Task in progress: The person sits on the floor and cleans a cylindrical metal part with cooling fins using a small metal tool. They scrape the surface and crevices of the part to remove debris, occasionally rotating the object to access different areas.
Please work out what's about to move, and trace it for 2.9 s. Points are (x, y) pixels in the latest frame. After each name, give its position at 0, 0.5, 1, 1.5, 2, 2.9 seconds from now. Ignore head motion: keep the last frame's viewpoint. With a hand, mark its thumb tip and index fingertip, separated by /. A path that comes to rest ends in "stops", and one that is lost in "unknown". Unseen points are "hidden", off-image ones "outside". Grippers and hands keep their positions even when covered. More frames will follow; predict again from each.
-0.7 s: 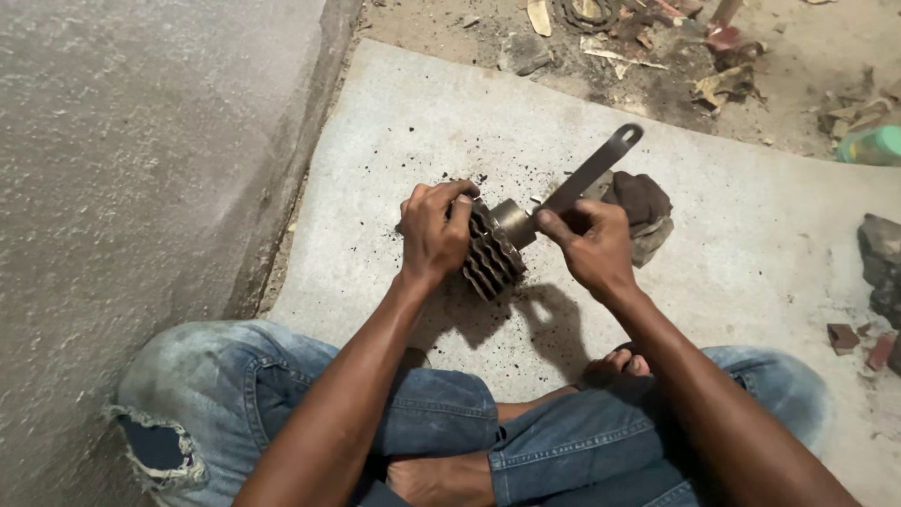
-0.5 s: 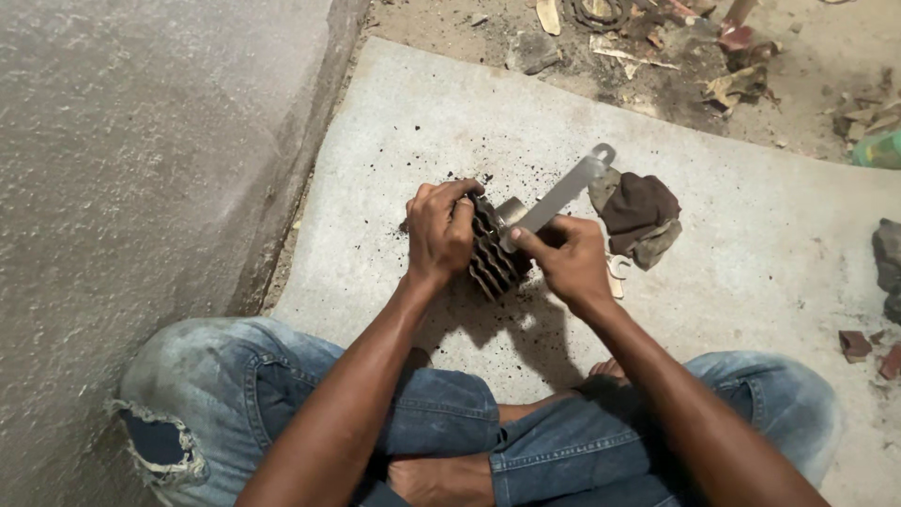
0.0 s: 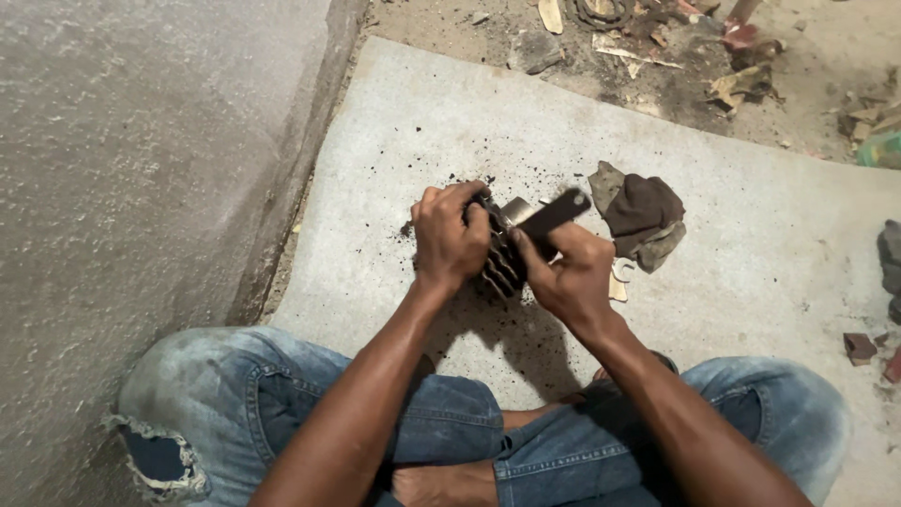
flat metal scraper blade with hole: (545, 220) (521, 226) (574, 194) (560, 186) (556, 188) (589, 188)
right hand: (517, 231)/(518, 233) (515, 232)/(515, 237) (536, 225)/(536, 231) (525, 225)/(532, 235) (525, 229)/(534, 236) (542, 228)/(551, 237)

